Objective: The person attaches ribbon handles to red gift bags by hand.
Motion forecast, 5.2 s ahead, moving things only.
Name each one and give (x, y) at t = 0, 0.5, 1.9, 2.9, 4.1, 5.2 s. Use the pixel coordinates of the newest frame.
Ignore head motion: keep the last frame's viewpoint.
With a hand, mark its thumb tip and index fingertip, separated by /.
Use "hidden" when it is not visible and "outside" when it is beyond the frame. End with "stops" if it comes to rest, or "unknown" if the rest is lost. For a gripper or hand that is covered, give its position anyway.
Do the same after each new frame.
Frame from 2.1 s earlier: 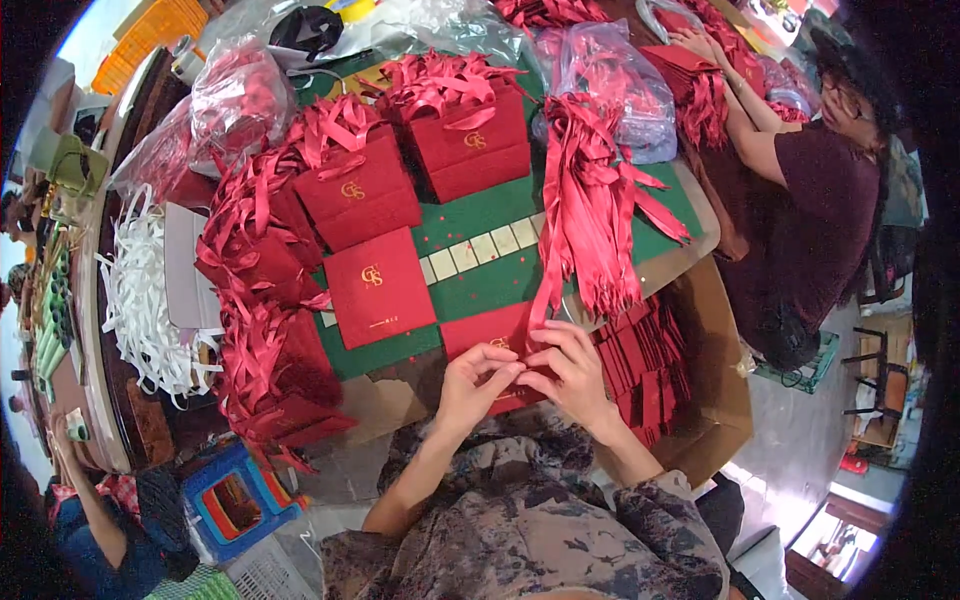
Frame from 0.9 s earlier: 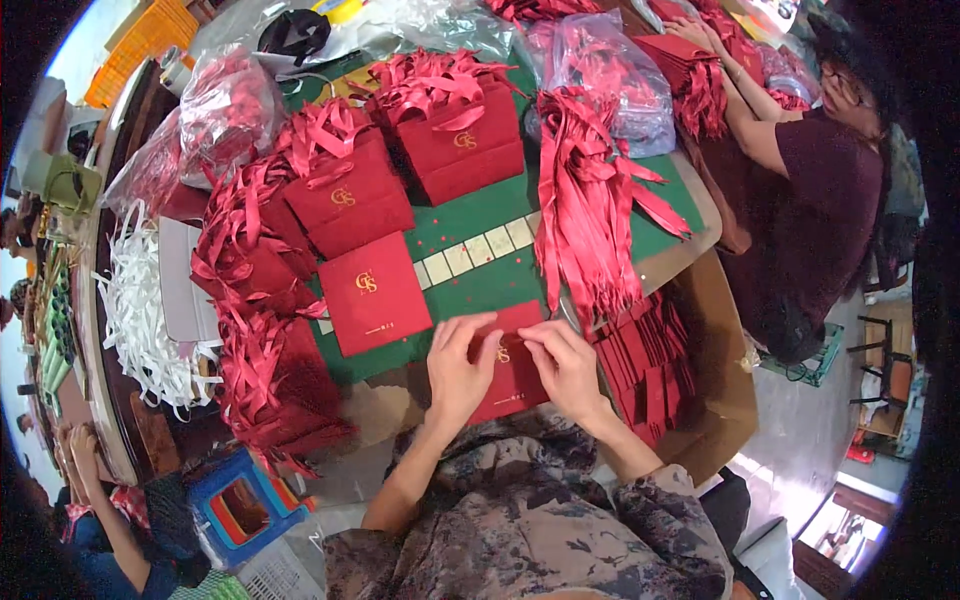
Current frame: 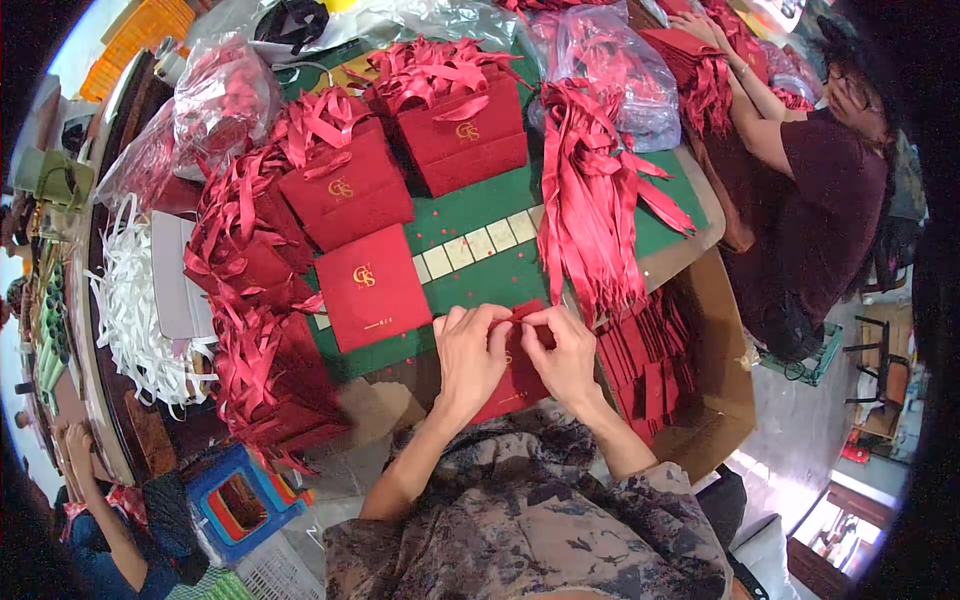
red gift bag with gold logo: (513, 363) (512, 367) (512, 377) (470, 343) (477, 350) (475, 359)
red satin ribbon: (519, 318) (518, 320) (542, 350) (566, 377) (557, 385) (543, 346)
left hand: (505, 326)/(504, 316) (508, 324)/(507, 316) (521, 354)/(522, 348) (532, 355)/(538, 328) (532, 390)/(533, 367) (443, 341)/(442, 331)
right hand: (528, 327)/(534, 321) (521, 326)/(532, 322) (532, 337)/(532, 331) (583, 390)/(594, 381) (579, 352)/(558, 343) (466, 343)/(473, 334)

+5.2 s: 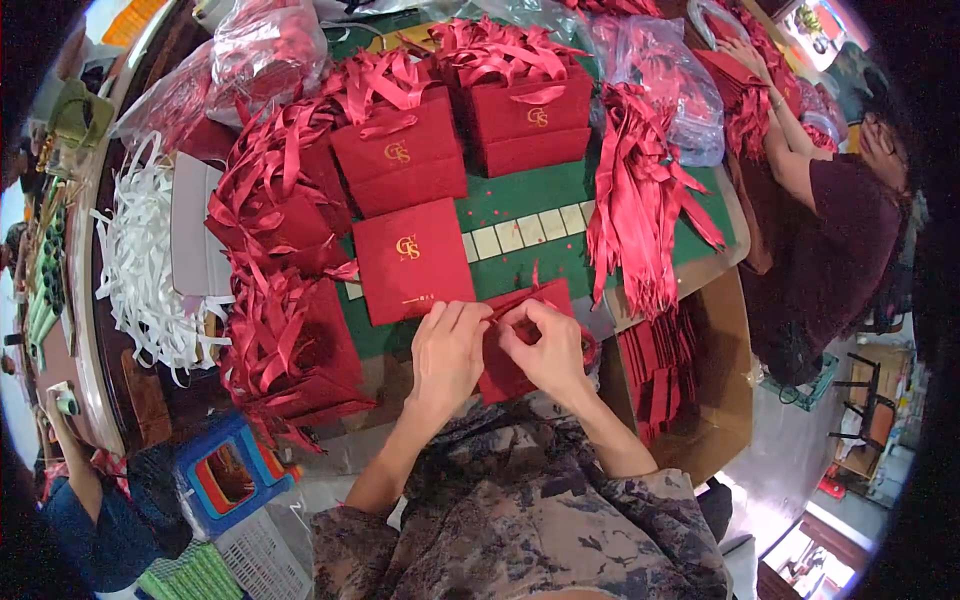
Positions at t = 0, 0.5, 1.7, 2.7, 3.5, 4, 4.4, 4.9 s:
red gift bag with gold logo: (513, 345) (531, 323) (530, 367) (537, 357) (534, 341) (532, 361) (506, 370) (496, 350)
red satin ribbon: (582, 339) (571, 311) (534, 369) (536, 368) (555, 291) (560, 248) (530, 270) (504, 237)
left hand: (483, 324)/(485, 313) (484, 322)/(484, 314) (503, 336)/(498, 318) (525, 296)/(520, 289) (527, 321)/(503, 274) (520, 386)/(506, 324) (500, 394)/(477, 339) (508, 407)/(489, 339)
right hand: (506, 328)/(513, 320) (500, 326)/(510, 318) (524, 278)/(526, 281) (547, 291)/(545, 278) (573, 278)/(569, 274) (577, 222)/(572, 221) (543, 260)/(550, 233) (522, 296)/(527, 290)

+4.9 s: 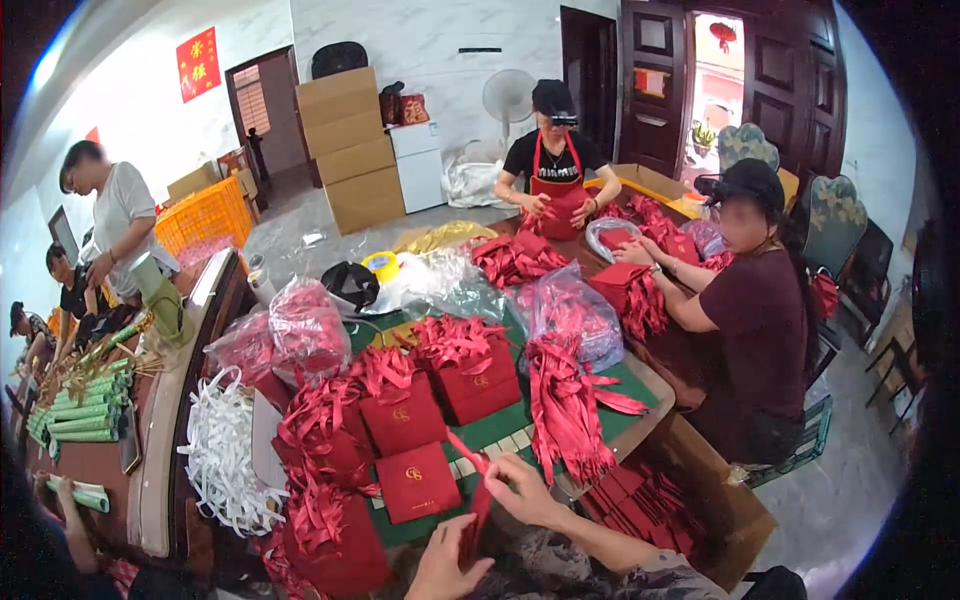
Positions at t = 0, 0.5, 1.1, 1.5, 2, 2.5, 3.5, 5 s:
red gift bag with gold logo: (477, 522) (498, 532) (517, 532) (514, 541) (509, 544) (511, 540) (524, 538) (513, 526)
red satin ribbon: (470, 454) (497, 470) stops
red satin ribbon: hidden hidden (547, 466) (540, 471) (541, 479) (541, 481) (536, 489) (533, 513)
left hand: (495, 559)/(471, 515) (533, 569)/(527, 524) (522, 523)/(506, 492) (514, 519)/(505, 500) (511, 513)/(502, 508) (505, 518)/(503, 506) (513, 519)/(519, 509) (511, 512)/(508, 494)
right hand: (486, 485)/(491, 483) (549, 475)/(537, 466) (545, 501)/(542, 494) (526, 510)/(527, 502) (522, 519)/(524, 509) (523, 509)/(526, 504) (530, 500)/(533, 497) (560, 533)/(570, 522)

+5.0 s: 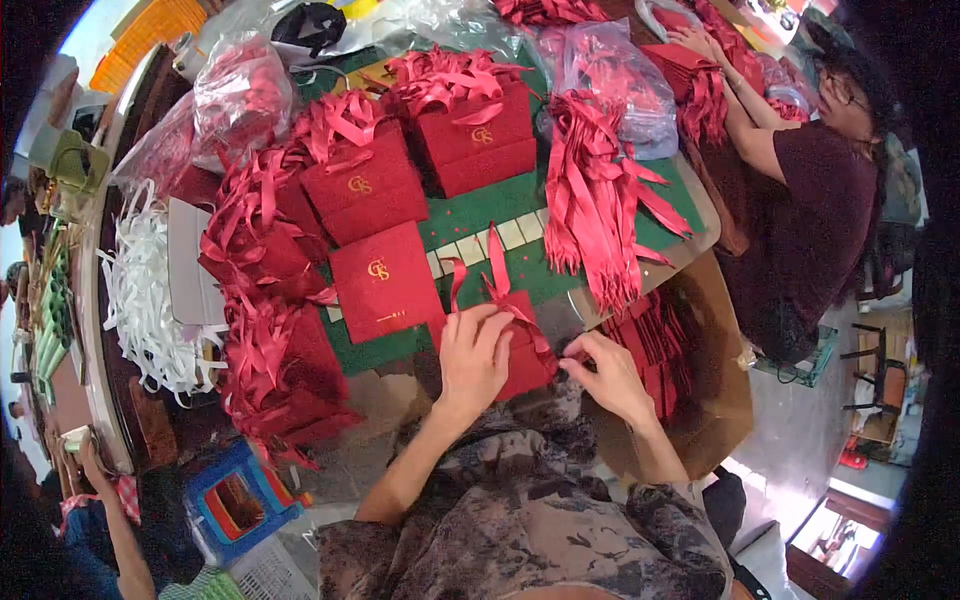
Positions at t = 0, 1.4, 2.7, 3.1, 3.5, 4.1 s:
red gift bag with gold logo: (507, 352) (487, 348) (487, 348) (488, 353) (489, 353) (505, 340)
red satin ribbon: (533, 333) (523, 345) (466, 349) (475, 321) (513, 309) (517, 311)
left hand: (507, 333)/(506, 309) (512, 347)/(514, 337) (468, 357)/(468, 353) (454, 341)/(447, 322) (455, 339)/(451, 330) (457, 336)/(451, 332)
right hand: (562, 369)/(575, 355) (555, 349)/(542, 342) (483, 362)/(484, 349) (479, 339)/(485, 333) stops

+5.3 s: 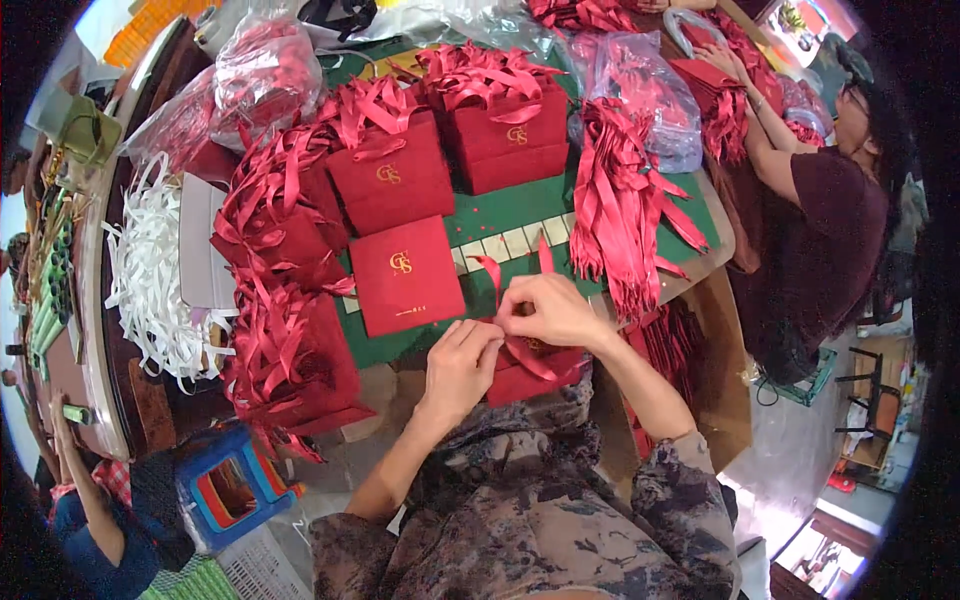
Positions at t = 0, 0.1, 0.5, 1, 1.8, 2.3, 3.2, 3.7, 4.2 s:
red gift bag with gold logo: (533, 364) (539, 366) (535, 356) (537, 362) (528, 364) (518, 350) (382, 411) (323, 421) (321, 385)
red satin ribbon: (545, 258) (545, 258) (550, 268) (547, 254) (521, 263) (517, 281) (322, 353) stops
left hand: (502, 343)/(502, 335) (503, 343)/(502, 333) (494, 319)/(481, 301) (502, 306)/(485, 282) (518, 313)/(506, 292) (502, 365)/(474, 321) (382, 429)/(345, 411) (373, 424)/(296, 437) (382, 428)/(317, 440)
right hand: (501, 318)/(507, 315) (500, 299)/(505, 299) (547, 275)/(553, 272) (527, 291)/(534, 284) (524, 297)/(523, 293) (533, 257)/(530, 259) (430, 393)/(427, 362) (370, 400)/(368, 381) (463, 334)/(453, 291)

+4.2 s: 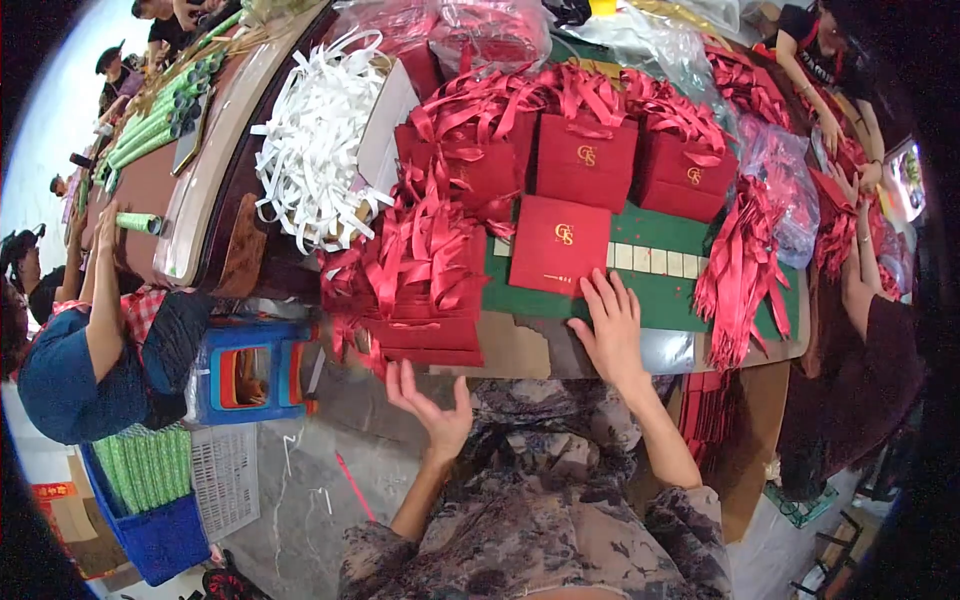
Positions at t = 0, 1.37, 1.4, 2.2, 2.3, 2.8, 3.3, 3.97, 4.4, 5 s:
red gift bag with gold logo: (559, 246) (627, 341) (627, 342) (610, 350) (614, 352) (618, 356) (616, 357) stops
red satin ribbon: hidden hidden hidden (690, 301) (686, 318) (680, 314) (682, 311) (678, 311) (686, 301) (643, 354)
left hand: (463, 378)/(399, 362) (613, 326)/(615, 278) (618, 325)/(621, 279) (612, 336)/(614, 299) (613, 336)/(616, 302) (616, 329)/(615, 312) (612, 327)/(614, 315) (613, 330)/(616, 317) (621, 338)/(626, 330) (621, 344)/(633, 342)
right hand: (575, 323)/(586, 281) (685, 311)/(690, 295) (685, 310)/(689, 293) (661, 338)/(672, 333) (642, 341)/(652, 334) (633, 332)/(641, 327) (625, 334)/(635, 328) (629, 330)/(636, 324) (651, 318)/(654, 315) (640, 342)/(634, 332)

